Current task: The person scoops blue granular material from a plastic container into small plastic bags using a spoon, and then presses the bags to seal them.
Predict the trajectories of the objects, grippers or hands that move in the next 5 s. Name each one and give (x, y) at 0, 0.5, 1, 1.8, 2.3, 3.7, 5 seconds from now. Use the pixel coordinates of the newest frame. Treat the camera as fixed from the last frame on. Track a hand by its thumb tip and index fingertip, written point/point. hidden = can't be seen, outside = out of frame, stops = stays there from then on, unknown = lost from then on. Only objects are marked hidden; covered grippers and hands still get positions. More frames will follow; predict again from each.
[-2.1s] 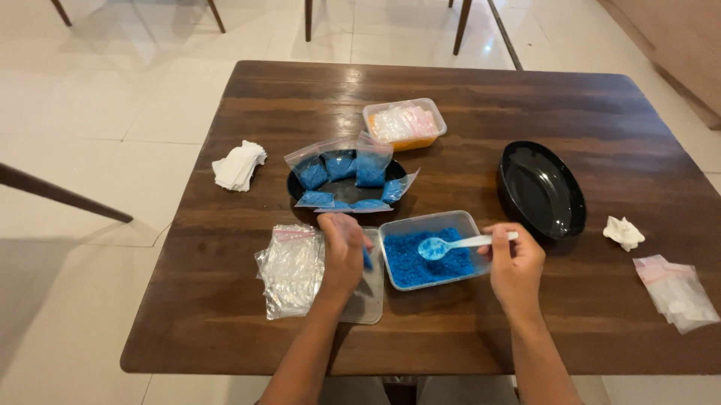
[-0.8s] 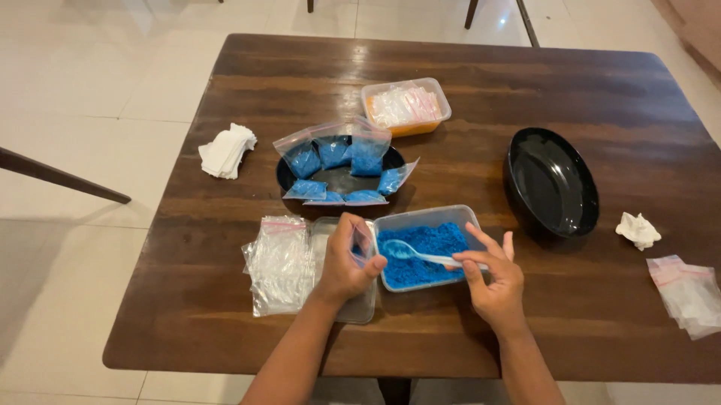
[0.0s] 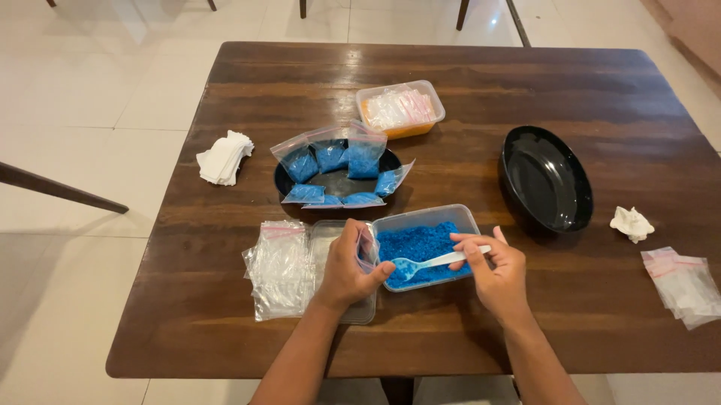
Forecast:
white plastic spoon: (438, 261) (446, 255) (458, 235) (399, 258) (388, 266) (458, 263) (451, 252)
right hand: (465, 243)/(455, 256) (482, 240)/(466, 243) (506, 225)/(490, 224) (419, 255)/(410, 268) (408, 256)/(402, 265) (493, 249)/(479, 255) (490, 232)/(474, 237)

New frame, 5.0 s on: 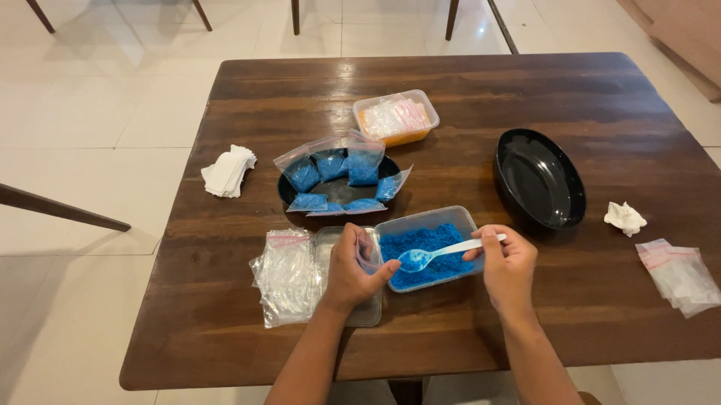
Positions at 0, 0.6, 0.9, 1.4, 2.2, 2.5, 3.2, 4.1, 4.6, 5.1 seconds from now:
white plastic spoon: (449, 250) (434, 237) (404, 264) (400, 264) (464, 242) (463, 254) (474, 258) (474, 258) (467, 261) (465, 249)
small zip bag with blue granules: (368, 253) (370, 252) (372, 252) (372, 254) (362, 249) (367, 250) (415, 281) (426, 273) (383, 268) (368, 268)
left hand: (399, 261)/(362, 250) (403, 264)/(366, 248) (405, 265)/(370, 246) (406, 269)/(369, 249) (395, 258)/(356, 244) (359, 230)/(353, 239) (422, 305)/(427, 277) (411, 283)/(421, 249) (416, 296)/(397, 255) (389, 276)/(371, 253)
right hand: (486, 229)/(471, 235) (479, 224)/(462, 231) (427, 260)/(419, 267) (420, 257)/(413, 264) (507, 227)/(490, 234) (511, 245)/(529, 232) (433, 279)/(426, 285) (443, 277)/(439, 280) (480, 259)/(480, 244) (489, 241)/(494, 232)

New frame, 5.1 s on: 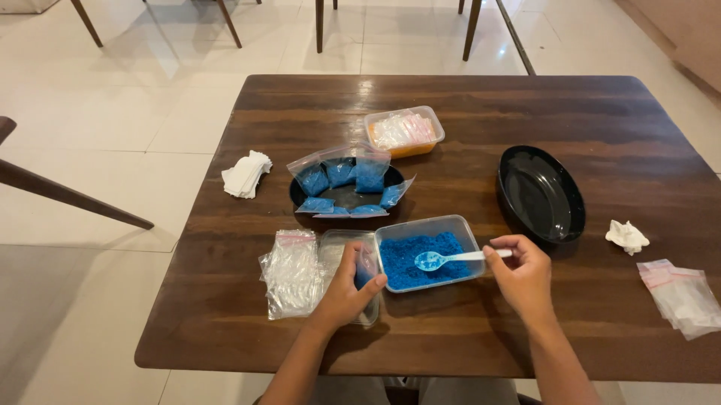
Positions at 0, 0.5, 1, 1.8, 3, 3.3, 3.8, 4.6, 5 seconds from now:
white plastic spoon: (461, 258) (466, 257) (446, 266) (446, 266) (398, 258) (370, 264) (370, 263) (457, 262) (459, 257)
small zip bag with blue granules: (366, 269) (376, 262) (368, 262) (372, 264) (371, 266) (367, 263) (357, 266) (356, 258) (391, 283)
left hand: (385, 277)/(370, 256) (397, 274)/(382, 251) (390, 274)/(370, 253) (395, 275)/(372, 256) (392, 274)/(375, 251) (386, 269)/(368, 256) (382, 268)/(358, 253) (347, 246)/(343, 245) (387, 266)/(381, 261)
right hand: (484, 251)/(490, 242) (497, 261)/(491, 257) (475, 264)/(466, 267) (478, 257)/(468, 260) (410, 249)/(404, 248) (383, 269)/(373, 269) (379, 256)/(374, 260) (497, 255)/(516, 236) (403, 288)/(402, 275)

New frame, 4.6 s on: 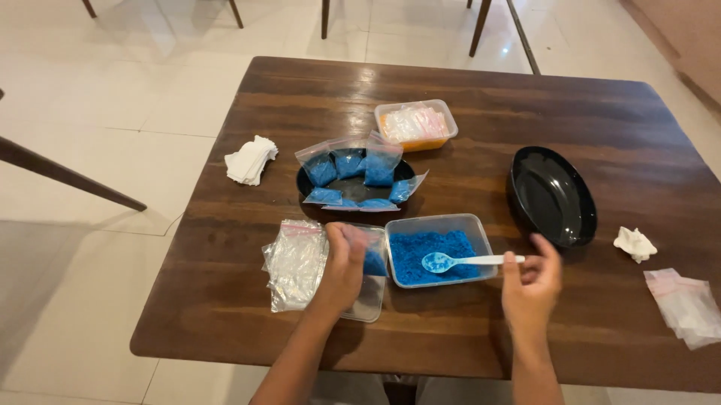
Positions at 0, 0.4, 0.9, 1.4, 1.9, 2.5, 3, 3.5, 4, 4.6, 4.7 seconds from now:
small zip bag with blue granules: (371, 253) (410, 282) (407, 289) (412, 303) (421, 286) (364, 168) (365, 195) (371, 192) stops
left hand: (364, 241)/(356, 239) (409, 264)/(399, 258) (419, 305)/(420, 288) (406, 284)/(417, 296) (412, 265)/(416, 270) (357, 145)/(358, 148) (365, 206)/(359, 198) (357, 189)/(361, 200) (318, 175)/(317, 181) (294, 236)/(279, 235) (289, 234)/(279, 238)
right hand: (514, 256)/(534, 238) (424, 288)/(420, 274) (428, 275)/(420, 275) (441, 292)/(421, 291) (466, 292)/(455, 278) (555, 286)/(550, 280) (549, 284)/(543, 278) (548, 284)/(541, 280) (549, 281)/(544, 277) (542, 279)/(537, 275) (541, 278)/(536, 275)

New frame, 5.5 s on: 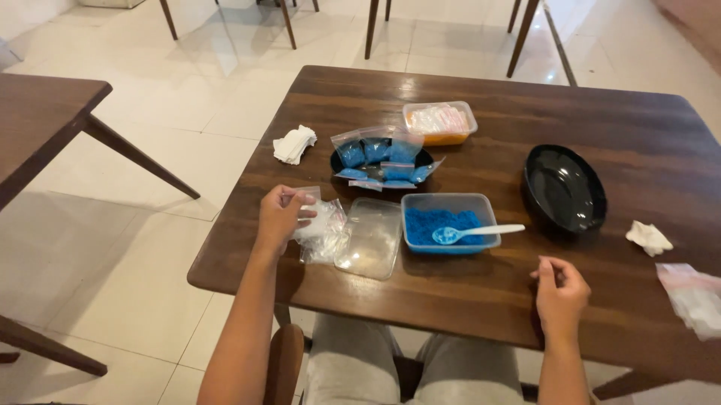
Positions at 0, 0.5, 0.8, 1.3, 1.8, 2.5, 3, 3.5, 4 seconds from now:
empty clear zip bag: (302, 214) (423, 404) outside outside outside outside outside outside outside
left hand: (303, 193)/(302, 199) (436, 366)/(419, 363) (443, 401)/(421, 396) outside outside/(468, 384) outside outside outside/(446, 399) outside
right hand: (546, 263)/(541, 261) (474, 369)/(473, 329) outside/(445, 398) outside outside outside outside outside outside

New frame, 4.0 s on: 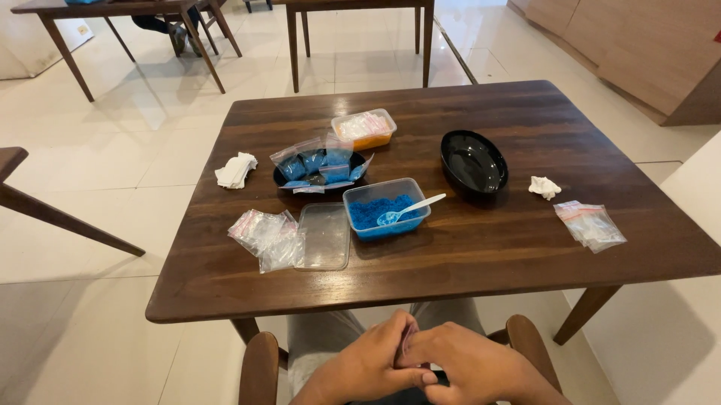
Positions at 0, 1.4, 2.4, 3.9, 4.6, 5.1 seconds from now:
white plastic spoon: (410, 207) (410, 207) (410, 207) (410, 207) (405, 199) (397, 194)
empty clear zip bag: (407, 343) (411, 321) (409, 324) (397, 331) (340, 183) (345, 172)
left hand: (436, 381)/(413, 342) (389, 300)/(372, 344) (385, 295)/(384, 323) (414, 360)/(408, 322) (354, 186)/(345, 187) (365, 180)/(350, 172)
right hand: (430, 386)/(431, 384) (424, 379)/(392, 333) (429, 384)/(395, 340) (422, 363)/(422, 359) (421, 185)/(425, 172) (402, 177)/(405, 177)

